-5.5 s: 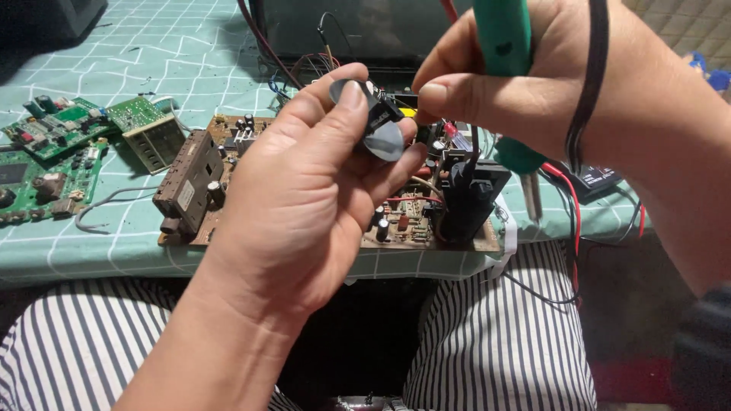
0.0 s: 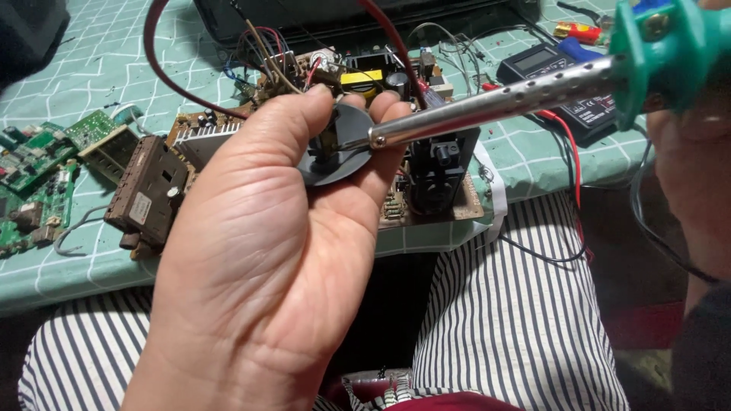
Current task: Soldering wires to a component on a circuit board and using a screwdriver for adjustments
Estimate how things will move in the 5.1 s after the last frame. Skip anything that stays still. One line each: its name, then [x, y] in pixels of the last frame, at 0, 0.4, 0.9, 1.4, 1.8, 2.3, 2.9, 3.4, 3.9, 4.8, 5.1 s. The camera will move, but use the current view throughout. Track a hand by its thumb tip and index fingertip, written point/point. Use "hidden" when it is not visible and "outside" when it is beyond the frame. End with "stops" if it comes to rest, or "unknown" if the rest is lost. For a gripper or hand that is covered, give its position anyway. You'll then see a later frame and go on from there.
green-handled soldering iron: [645, 66] [639, 75] [635, 87] [630, 94] [619, 103] [616, 91] [615, 91] [618, 87] [617, 92] [615, 76] [620, 76]
left hand: [327, 91]/[314, 95] [333, 87]/[314, 90] [337, 83]/[318, 87] [336, 84]/[320, 85] [334, 93]/[315, 93] [339, 95]/[322, 91] [337, 93]/[316, 92] [342, 94]/[322, 91] [344, 92]/[326, 83] [324, 91]/[309, 82] [326, 91]/[308, 84]
right hand: [725, 68]/[704, 40] [685, 82]/[708, 27] outside/[717, 27] outside outside outside/[715, 30] outside/[715, 19] outside/[697, 29] outside outside/[688, 13] [713, 29]/[683, 26]

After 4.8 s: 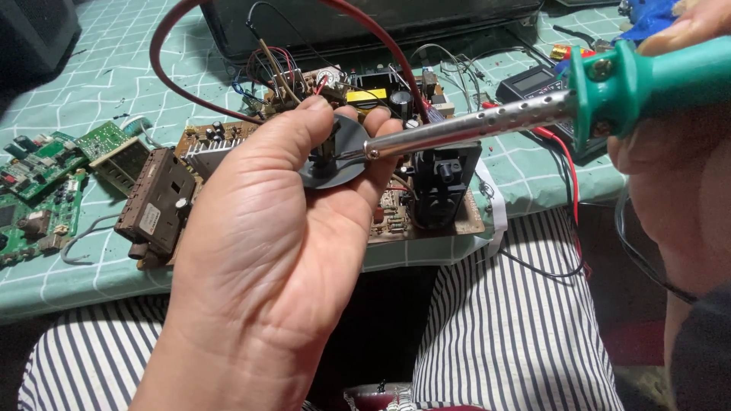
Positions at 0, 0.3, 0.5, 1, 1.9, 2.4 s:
grey rubber anode cap with black component and red cable: [331, 154] [334, 156] [336, 156] [334, 162] [334, 160] [288, 145]
left hand: [327, 107]/[313, 99] [329, 107]/[312, 101] [331, 105]/[317, 99] [326, 109]/[309, 110] [330, 108]/[310, 107] [263, 90]/[254, 103]
right hand: outside/[666, 41] [688, 57]/[662, 53] [650, 84]/[675, 46] [612, 112]/[654, 56] [626, 108]/[654, 57] [686, 17]/[669, 22]

